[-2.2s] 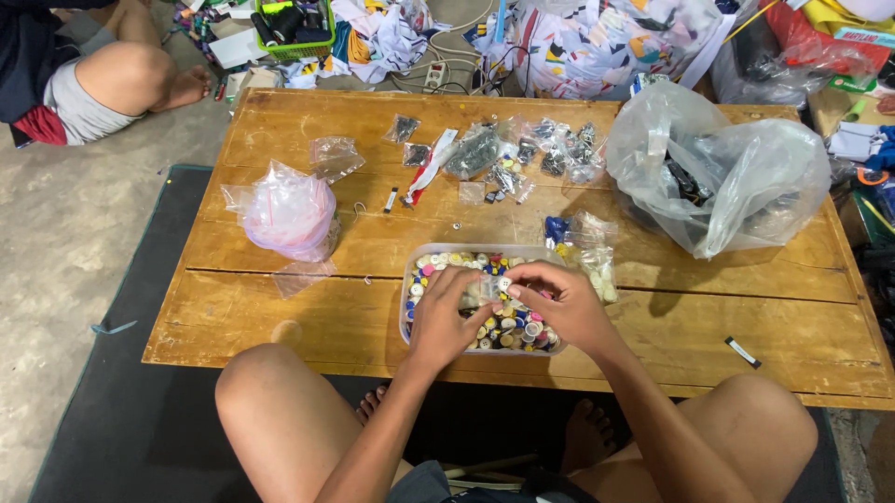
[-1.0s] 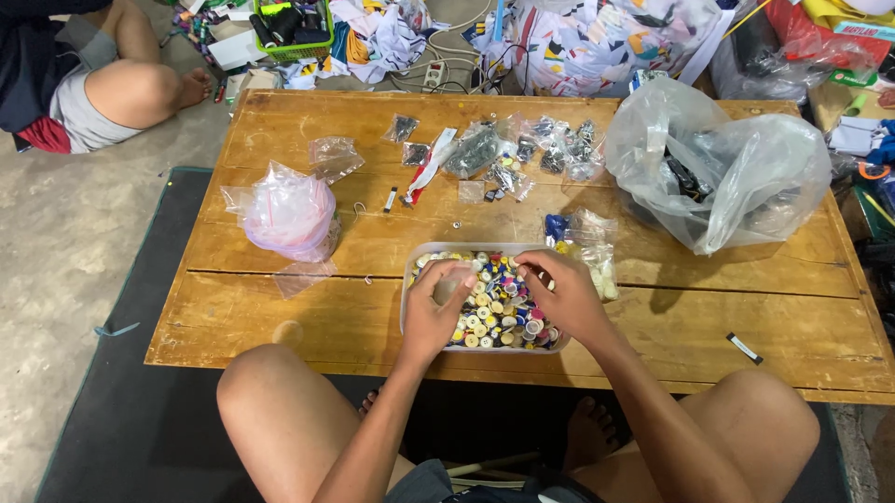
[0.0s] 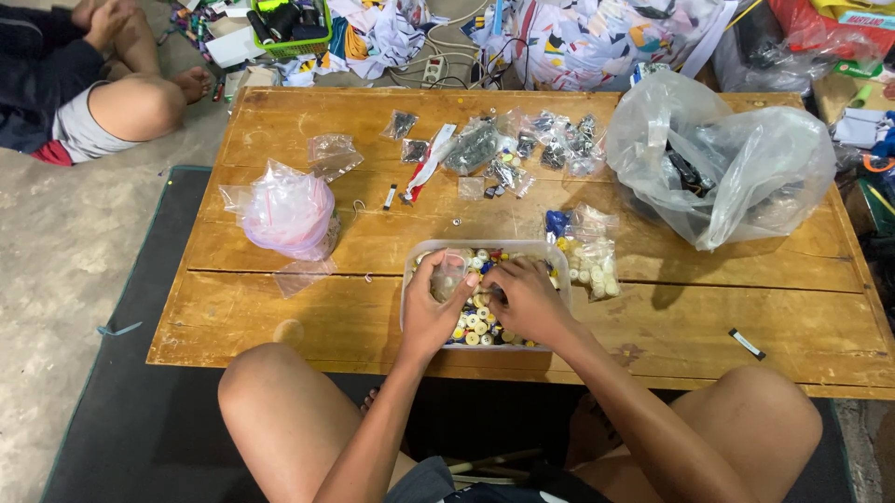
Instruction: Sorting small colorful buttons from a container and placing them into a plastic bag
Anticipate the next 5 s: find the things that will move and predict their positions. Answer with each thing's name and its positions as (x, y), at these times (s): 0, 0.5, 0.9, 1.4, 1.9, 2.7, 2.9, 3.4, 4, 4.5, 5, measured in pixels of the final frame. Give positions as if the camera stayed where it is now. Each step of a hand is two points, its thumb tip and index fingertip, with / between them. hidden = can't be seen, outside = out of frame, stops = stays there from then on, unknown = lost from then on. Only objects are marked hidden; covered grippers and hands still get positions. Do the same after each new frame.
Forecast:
small clear plastic bag of white buttons: (447, 278) (461, 287) (487, 294) (477, 292) (452, 281) (449, 283) (453, 283) (484, 294) (462, 283) (450, 281) (453, 281)
left hand: (478, 276)/(459, 254) (484, 284)/(475, 266) (498, 309)/(490, 277) (493, 304)/(486, 278) (473, 277)/(465, 261) (478, 279)/(464, 260) (480, 282)/(464, 260) (496, 308)/(488, 280) (481, 288)/(483, 275) (468, 271)/(465, 261) (475, 276)/(467, 258)
right hand: (491, 297)/(485, 288) (511, 288)/(503, 281) (511, 288)/(510, 277) (518, 281)/(508, 277) (544, 282)/(536, 270) (525, 284)/(521, 275) (528, 285)/(524, 281) (512, 294)/(503, 285) (538, 266)/(528, 261) (541, 267)/(534, 260) (533, 282)/(526, 267)

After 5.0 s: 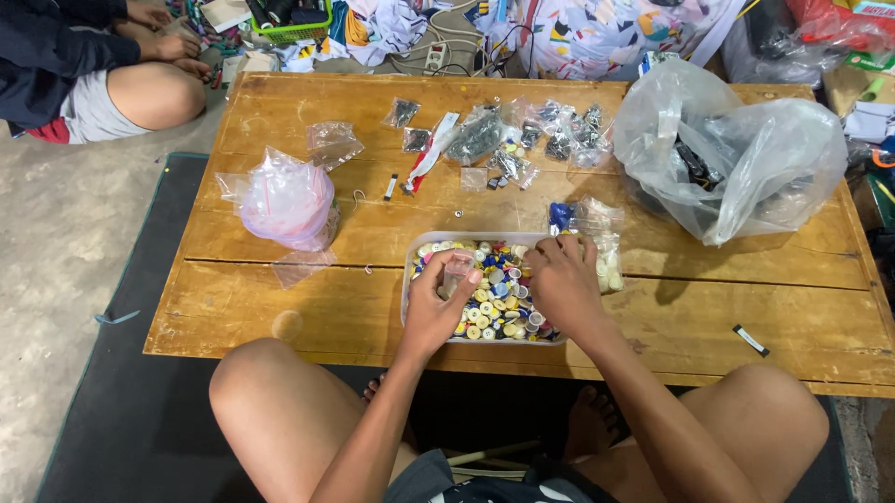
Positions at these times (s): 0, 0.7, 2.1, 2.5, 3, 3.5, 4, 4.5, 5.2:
small clear plastic bag of white buttons: (456, 274) (458, 272) (494, 290) (478, 287) (471, 281) (477, 287) (489, 294) (499, 292) (505, 293)
left hand: (479, 269)/(471, 251) (482, 271)/(473, 255) (507, 308)/(498, 272) (494, 293)/(494, 279) (493, 284)/(485, 271) (506, 297)/(493, 279) (507, 306)/(498, 276) (508, 320)/(512, 286) (508, 308)/(518, 298)
right hand: (536, 275)/(530, 260) (524, 299)/(516, 288) (521, 280)/(516, 276) (530, 276)/(521, 269) (537, 294)/(527, 284) (528, 286)/(515, 278) (518, 289)/(502, 281) (532, 286)/(519, 283) (527, 290)/(518, 284)

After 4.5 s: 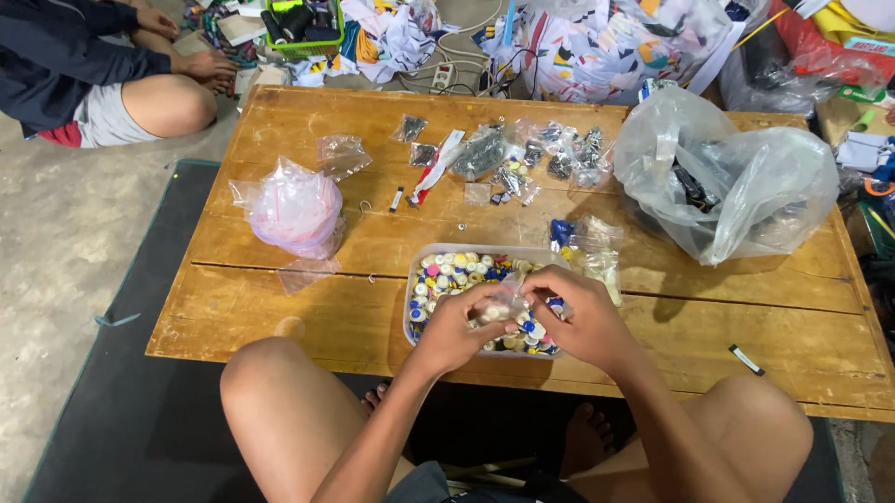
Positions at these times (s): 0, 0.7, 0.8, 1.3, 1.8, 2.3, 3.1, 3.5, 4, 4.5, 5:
small clear plastic bag of white buttons: (501, 302) (506, 303) (508, 307) (504, 304) (508, 303) (505, 298) (474, 285) (478, 289) (482, 294) (503, 304) (504, 308)
left hand: (509, 330)/(513, 297) (509, 318)/(519, 309) (518, 329)/(525, 311) (507, 318)/(516, 314) (510, 323)/(511, 320) (509, 318)/(521, 310) (493, 289)/(485, 261) (498, 293)/(492, 266) (501, 298)/(494, 268) (516, 320)/(511, 280) (520, 327)/(514, 285)
right hand: (533, 297)/(521, 293) (528, 301)/(519, 295) (531, 298)/(524, 291) (528, 302)/(518, 293) (533, 296)/(522, 287) (527, 291)/(517, 282) (537, 319)/(538, 312) (538, 310)/(533, 310) (529, 308)/(521, 306) (534, 290)/(528, 278) (526, 300)/(513, 288)

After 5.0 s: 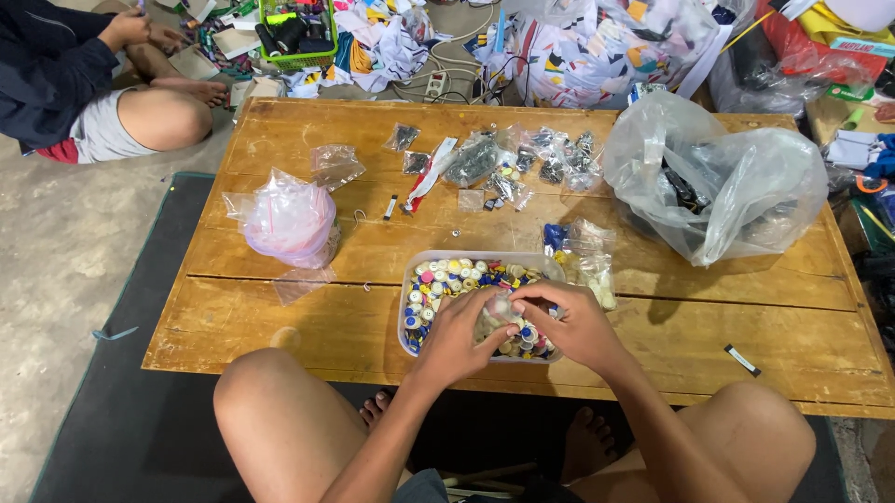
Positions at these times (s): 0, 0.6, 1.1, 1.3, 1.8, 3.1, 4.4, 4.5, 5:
small clear plastic bag of white buttons: (496, 313) (448, 282) (452, 285) (451, 283) (454, 284) stops
left hand: (514, 331)/(506, 290) (464, 282)/(461, 261) (467, 283)/(463, 261) (469, 283)/(464, 260) (473, 282)/(467, 260) (477, 286)/(470, 266) (472, 291)/(472, 274) stops
right hand: (518, 304)/(505, 293) (533, 283)/(516, 267) (522, 286)/(514, 278) (515, 295)/(507, 283) (515, 304)/(505, 291) (522, 310)/(510, 297) (529, 275)/(509, 265) (519, 281)/(503, 269) (492, 282)/(490, 281)

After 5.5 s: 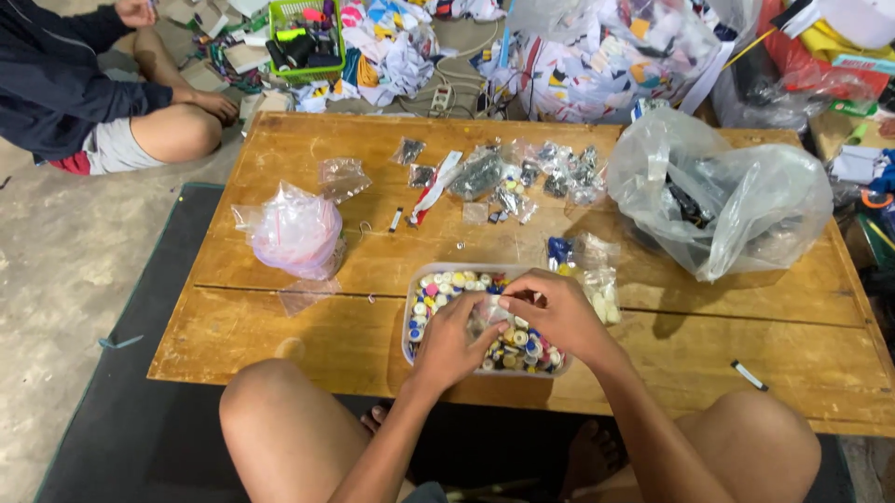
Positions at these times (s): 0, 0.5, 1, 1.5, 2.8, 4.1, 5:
small clear plastic bag of white buttons: (487, 314) (455, 299) (453, 300) (459, 302) (478, 313) (458, 306) (463, 306)
left hand: (499, 328)/(490, 300) (466, 298)/(470, 283) (469, 294)/(468, 285) (470, 293)/(470, 286) (491, 309)/(494, 300) (475, 301)/(469, 285) (485, 306)/(473, 284)
right hand: (503, 303)/(500, 294) (503, 305)/(506, 295) (510, 300)/(514, 294) (524, 296)/(520, 290) (513, 299)/(503, 290) (507, 312)/(518, 316) (516, 322)/(513, 319)

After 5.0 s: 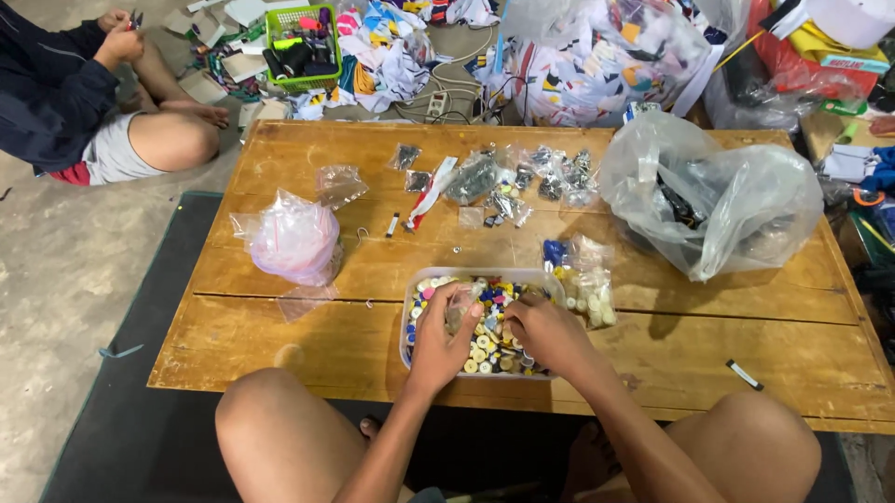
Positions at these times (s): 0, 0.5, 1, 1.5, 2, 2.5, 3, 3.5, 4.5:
small clear plastic bag of white buttons: (459, 306) (452, 299) (456, 300) (460, 304) (474, 309) (483, 315) (483, 309) (488, 321) (497, 316)
left hand: (481, 305)/(469, 284) (469, 299)/(455, 278) (472, 298)/(461, 281) (475, 299)/(462, 284) (495, 315)/(478, 294) (499, 327)/(486, 302) (502, 339)/(474, 272) (491, 342)/(498, 335) (500, 322)/(504, 326)
right hand: (512, 322)/(510, 319) (522, 307)/(516, 304) (501, 332)/(500, 325) (515, 317)/(504, 315) (525, 302)/(509, 295) (507, 307)/(496, 296) (503, 298)/(492, 294) (503, 319)/(499, 314) (511, 314)/(501, 307)

